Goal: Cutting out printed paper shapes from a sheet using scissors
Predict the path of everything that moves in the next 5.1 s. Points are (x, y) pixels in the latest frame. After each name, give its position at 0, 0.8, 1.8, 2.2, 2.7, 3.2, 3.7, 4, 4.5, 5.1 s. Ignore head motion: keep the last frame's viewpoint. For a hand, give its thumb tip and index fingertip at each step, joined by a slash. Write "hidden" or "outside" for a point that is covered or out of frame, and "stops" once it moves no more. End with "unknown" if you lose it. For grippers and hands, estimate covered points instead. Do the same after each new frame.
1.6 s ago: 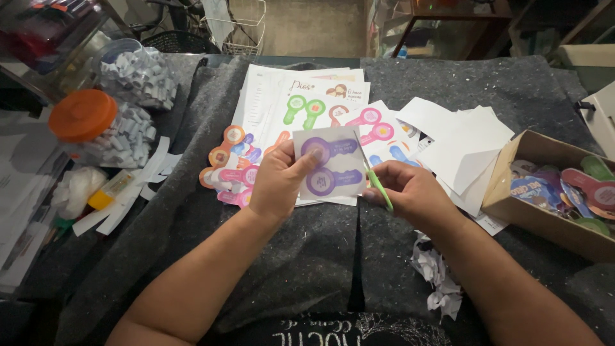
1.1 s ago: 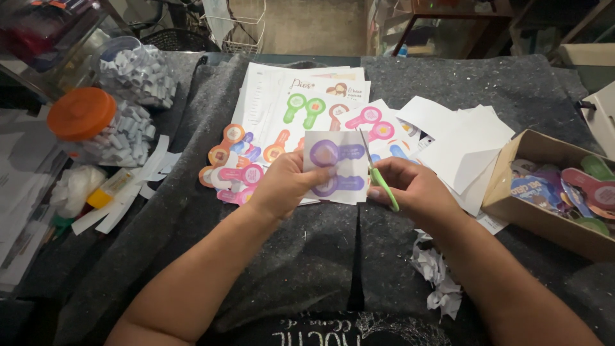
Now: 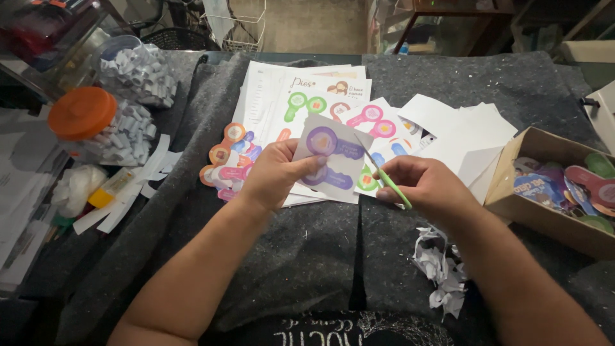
paper piece with two purple printed shapes: (332, 158) (329, 165) (336, 172) (335, 167) (340, 180) (344, 176) (347, 174) (347, 174) (343, 173) (337, 173)
green-handled scissors: (379, 170) (384, 181) (382, 183) (384, 181) (379, 187) (380, 185) (381, 186) (381, 186) (379, 180) (375, 177)
left hand: (330, 159)/(327, 152) (328, 169)/(327, 154) (332, 176)/(332, 161) (330, 159)/(328, 154) (332, 174)/(330, 168) (340, 170)/(336, 166) (341, 170)/(340, 165) (340, 170)/(340, 164) (337, 169)/(333, 166) (331, 165)/(326, 162)
right hand: (372, 199)/(372, 181) (389, 205)/(387, 189) (388, 207)/(382, 191) (390, 201)/(384, 186) (373, 212)/(371, 194) (368, 206)/(371, 190) (362, 198)/(369, 186) (362, 198)/(367, 185) (367, 198)/(370, 183) (373, 203)/(372, 183)

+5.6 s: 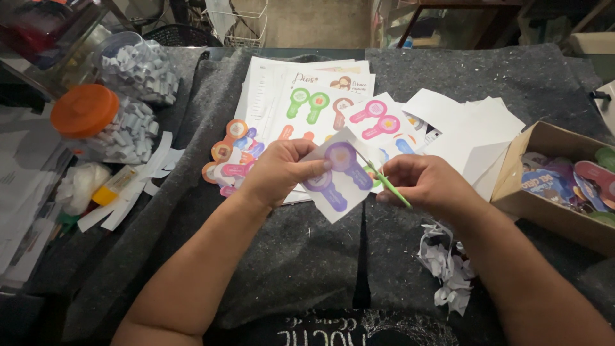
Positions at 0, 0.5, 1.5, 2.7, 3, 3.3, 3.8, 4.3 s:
paper piece with two purple printed shapes: (338, 174) (341, 186) (331, 190) (327, 139) (333, 146) (332, 144) (326, 142) (321, 140)
left hand: (334, 167)/(328, 163) (336, 177)/(333, 172) (325, 178)/(326, 171) (327, 154)/(336, 157) (334, 161)/(339, 172) (333, 161)/(336, 170) (326, 158)/(329, 162) (320, 156)/(325, 161)
right hand: (375, 203)/(376, 183) (372, 203)/(371, 182) (387, 206)/(389, 192) (368, 191)/(378, 180) (370, 189)/(377, 176) (370, 191)/(380, 178) (372, 194)/(378, 179) (374, 199)/(378, 182)

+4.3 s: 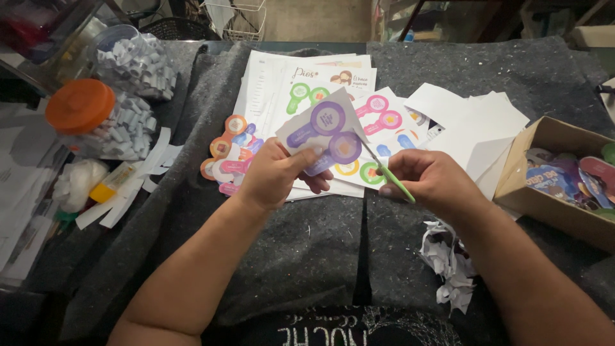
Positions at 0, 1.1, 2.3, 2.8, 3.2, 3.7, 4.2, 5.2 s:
paper piece with two purple printed shapes: (322, 136) (324, 138) (340, 165) (343, 170) (343, 166) (354, 160) stops
green-handled scissors: (381, 167) (388, 173) (383, 183) (387, 187) (384, 185) (380, 178) (381, 179) (382, 174)
left hand: (320, 153)/(325, 158) (318, 150)/(320, 158) (331, 171)/(329, 177) (333, 173)/(332, 185) (343, 173)/(341, 184) (352, 168)/(354, 198) (358, 176)/(355, 212) (352, 174)/(354, 206)
right hand: (376, 196)/(380, 179) (388, 199)/(386, 182) (390, 212)/(387, 194) (399, 214)/(392, 200) (386, 213)/(379, 191) (360, 198)/(358, 175) (356, 194)/(360, 174) (359, 192)/(363, 169)

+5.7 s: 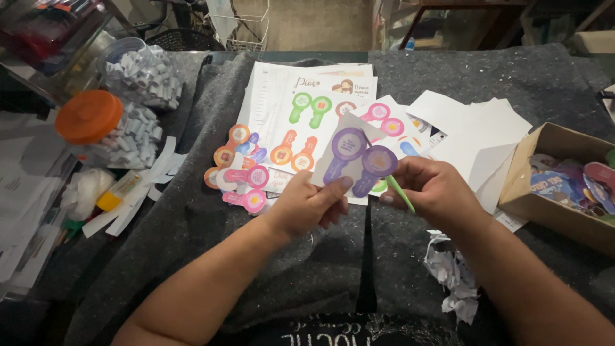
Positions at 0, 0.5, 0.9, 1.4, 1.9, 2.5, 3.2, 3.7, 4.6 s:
paper piece with two purple printed shapes: (357, 162) (354, 159) (349, 158) (359, 169) (355, 168) (348, 167) (344, 167) (339, 166) (336, 166)
left hand: (352, 179)/(346, 212) (347, 180)/(341, 205) (336, 168)/(334, 197) (346, 180)/(340, 212) (344, 177)/(339, 208) (332, 168)/(328, 196) (327, 163)/(326, 189) (322, 158)/(320, 183) (320, 155)/(318, 180)
right hand: (375, 197)/(380, 180) (379, 201)/(382, 182) (378, 201)/(380, 178) (377, 198)/(376, 172) (380, 197)/(379, 173) (384, 199)/(385, 177) (385, 201)/(386, 179) (390, 200)/(391, 180) (394, 205)/(394, 183)

